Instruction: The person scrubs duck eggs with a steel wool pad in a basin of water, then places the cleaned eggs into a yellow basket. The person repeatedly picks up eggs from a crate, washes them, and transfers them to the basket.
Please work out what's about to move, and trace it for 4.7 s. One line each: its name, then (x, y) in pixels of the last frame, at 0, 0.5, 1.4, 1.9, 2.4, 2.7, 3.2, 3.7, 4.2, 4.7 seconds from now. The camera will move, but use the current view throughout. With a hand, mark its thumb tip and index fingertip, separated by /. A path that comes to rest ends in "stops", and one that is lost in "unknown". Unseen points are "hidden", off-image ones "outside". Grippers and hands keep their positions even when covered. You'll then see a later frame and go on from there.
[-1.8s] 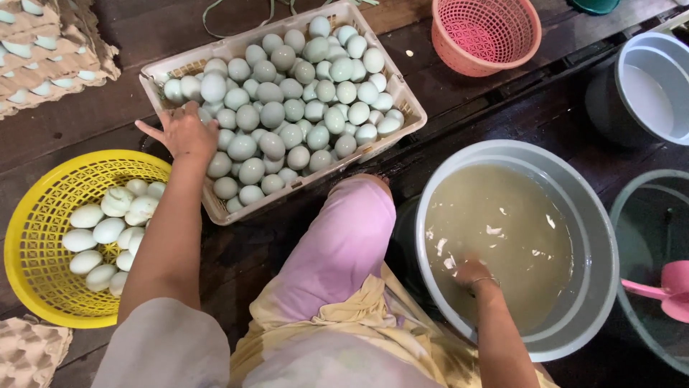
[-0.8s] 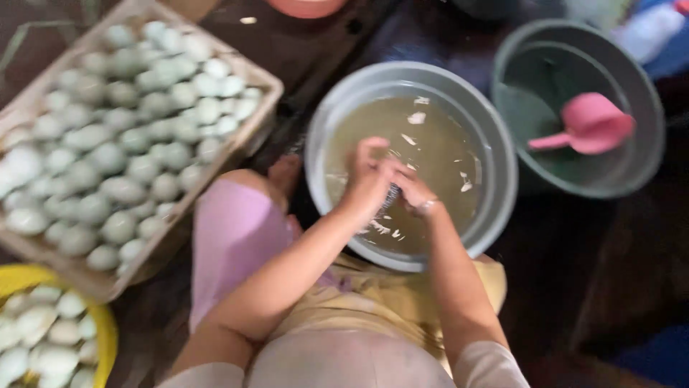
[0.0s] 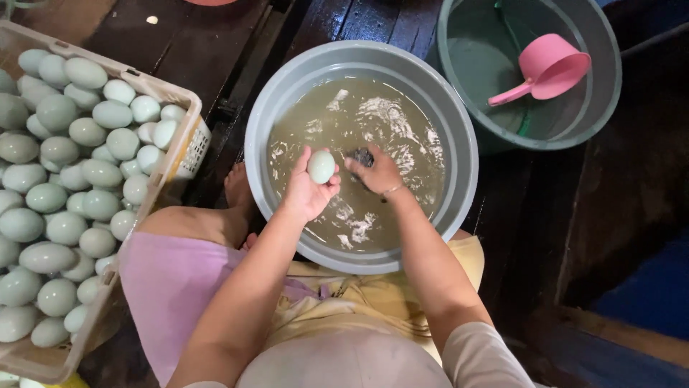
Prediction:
steel wool pad: (361, 158) (331, 174) (331, 173) (342, 160) (334, 171) (338, 165) (355, 150) (330, 169) (328, 173) (341, 159)
pale green duck egg: (321, 166) hidden hidden (326, 184) (326, 189) (329, 188) (332, 182) (327, 179) (323, 177) (318, 174)
left hand: (308, 145)/(327, 152) (318, 152)/(322, 158) (314, 154)/(323, 163) (321, 157)/(325, 162) (297, 147)/(326, 163) (296, 145)/(332, 159) (314, 150)/(331, 165) (315, 153)/(327, 162) (312, 158)/(326, 168) (307, 156)/(321, 165)
right hand: (339, 163)/(361, 148) (318, 183)/(333, 159) (313, 181)/(330, 154) (325, 167)/(340, 147) (322, 178)/(331, 158) (321, 174)/(333, 152) (339, 157)/(356, 139) (314, 175)/(328, 152) (313, 182)/(329, 151) (329, 167)/(344, 144)

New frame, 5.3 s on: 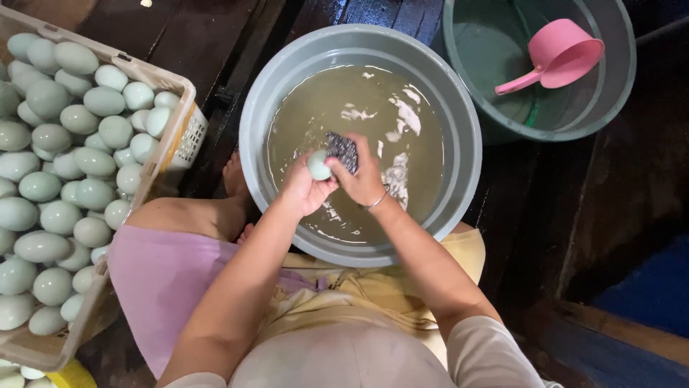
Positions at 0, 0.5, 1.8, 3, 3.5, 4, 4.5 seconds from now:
steel wool pad: (342, 152) (365, 133) (354, 138) (344, 148) (340, 152) (358, 149) (341, 144)
left hand: (313, 146)/(323, 156) (306, 138)/(337, 148) (312, 143)/(330, 151) (318, 141)/(326, 153) (317, 137)/(330, 151) (318, 141)/(333, 143) (312, 137)/(321, 151)
right hand: (329, 160)/(345, 136) (346, 138)/(369, 119) (341, 142)/(353, 126) (329, 152)/(339, 132) (329, 157)/(340, 131) (350, 158)/(360, 134) (328, 142)/(337, 127)

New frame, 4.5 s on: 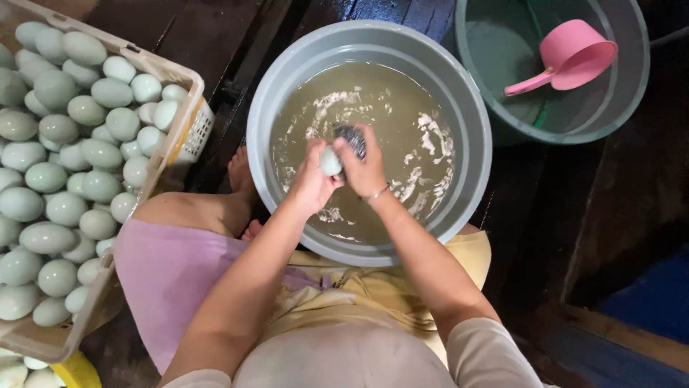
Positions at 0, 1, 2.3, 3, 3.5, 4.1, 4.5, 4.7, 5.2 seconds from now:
steel wool pad: (350, 141) (364, 151) (346, 149) (366, 144) (357, 137) (360, 136) (359, 137) (345, 147) (359, 135)
left hand: (321, 134)/(330, 148) (323, 142)/(338, 145) (327, 144)/(334, 147) (319, 135)/(340, 140) (324, 135)/(341, 150) (324, 137)/(339, 146) (325, 137)/(339, 148) (320, 141)/(331, 162) (333, 143)/(339, 151)
right hand: (337, 139)/(346, 124) (359, 163)/(370, 146) (332, 155)/(345, 127) (355, 154)/(369, 133) (344, 137)/(355, 124) (346, 136)/(364, 117) (343, 138)/(359, 120) (327, 150)/(348, 126) (342, 139)/(361, 119)

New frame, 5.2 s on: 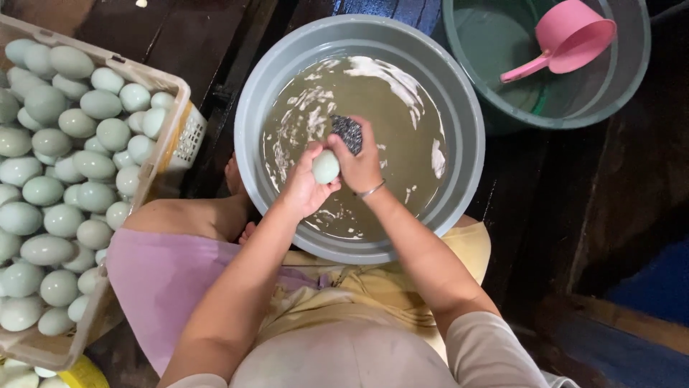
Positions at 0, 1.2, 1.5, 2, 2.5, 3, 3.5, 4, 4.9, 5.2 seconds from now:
steel wool pad: (346, 133) (328, 148) (324, 157) (341, 139) (357, 135) (328, 155) (340, 144) hidden hidden hidden
left hand: (320, 142)/(326, 150) (306, 144)/(314, 145) (301, 144)/(322, 145) (317, 143)/(324, 151) (304, 135)/(327, 148) (306, 139)/(327, 149) (309, 136)/(323, 152) (343, 202)/(337, 195) (313, 190)/(308, 185) (320, 186)/(306, 176)
right hand: (328, 138)/(347, 116) (315, 156)/(324, 134) (309, 166)/(318, 140) (327, 141)/(338, 123) (337, 141)/(352, 130) (309, 160)/(323, 133) (328, 146)/(338, 124) (333, 203)/(351, 185) (338, 178)/(342, 177) (330, 191)/(335, 190)

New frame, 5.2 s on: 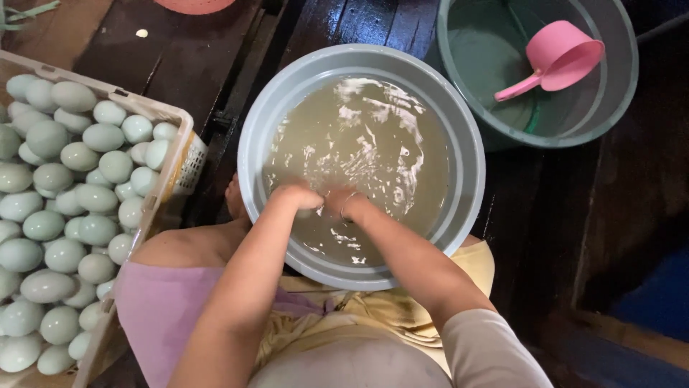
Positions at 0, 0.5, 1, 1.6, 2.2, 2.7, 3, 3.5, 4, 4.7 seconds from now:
steel wool pad: hidden hidden (346, 225) (349, 210) (350, 212) (357, 207) (349, 210) (351, 193) (354, 187) (338, 188)
pale green duck egg: hidden hidden hidden (96, 96) outside outside outside outside hidden hidden
pale green duck egg: hidden hidden (333, 225) (338, 214) (336, 214) (336, 212) (336, 211) (338, 189) (320, 173) hidden
left hand: (321, 207)/(306, 197) (307, 188)/(304, 184) (338, 181)/(335, 173) (143, 82)/(107, 67) outside outside outside (329, 158)/(321, 157) (310, 154)/(315, 160) (331, 160)/(337, 168)
right hand: (331, 210)/(335, 209) (322, 224)/(321, 215) (334, 242)/(331, 213) (344, 226)/(340, 194) (336, 232)/(349, 219) (354, 220)/(357, 211) (331, 231)/(343, 203) (335, 200)/(340, 163) (346, 202)/(349, 161) (322, 190)/(332, 168)

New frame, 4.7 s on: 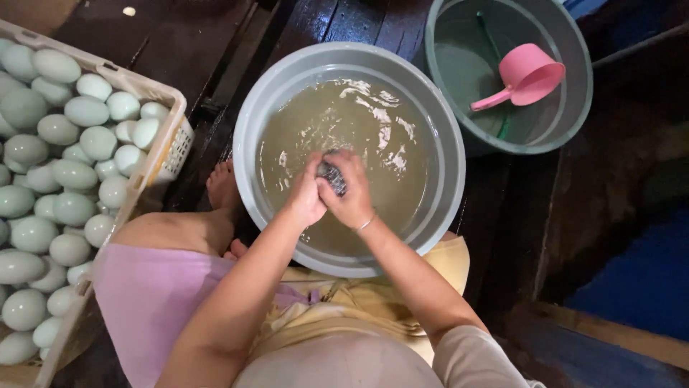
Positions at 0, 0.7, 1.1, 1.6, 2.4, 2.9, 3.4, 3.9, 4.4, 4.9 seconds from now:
steel wool pad: (332, 177) (331, 174) (350, 153) (358, 150) (325, 179) (345, 162) (335, 171) (350, 156) (325, 176) (343, 161)
right hand: (316, 178)/(326, 157) (316, 177)/(325, 155) (337, 152)/(346, 134) (341, 150)/(361, 133) (311, 186)/(319, 158) (334, 164)/(340, 141) (325, 176)/(331, 151) (339, 160)/(346, 138) (310, 183)/(316, 158) (330, 164)/(338, 143)

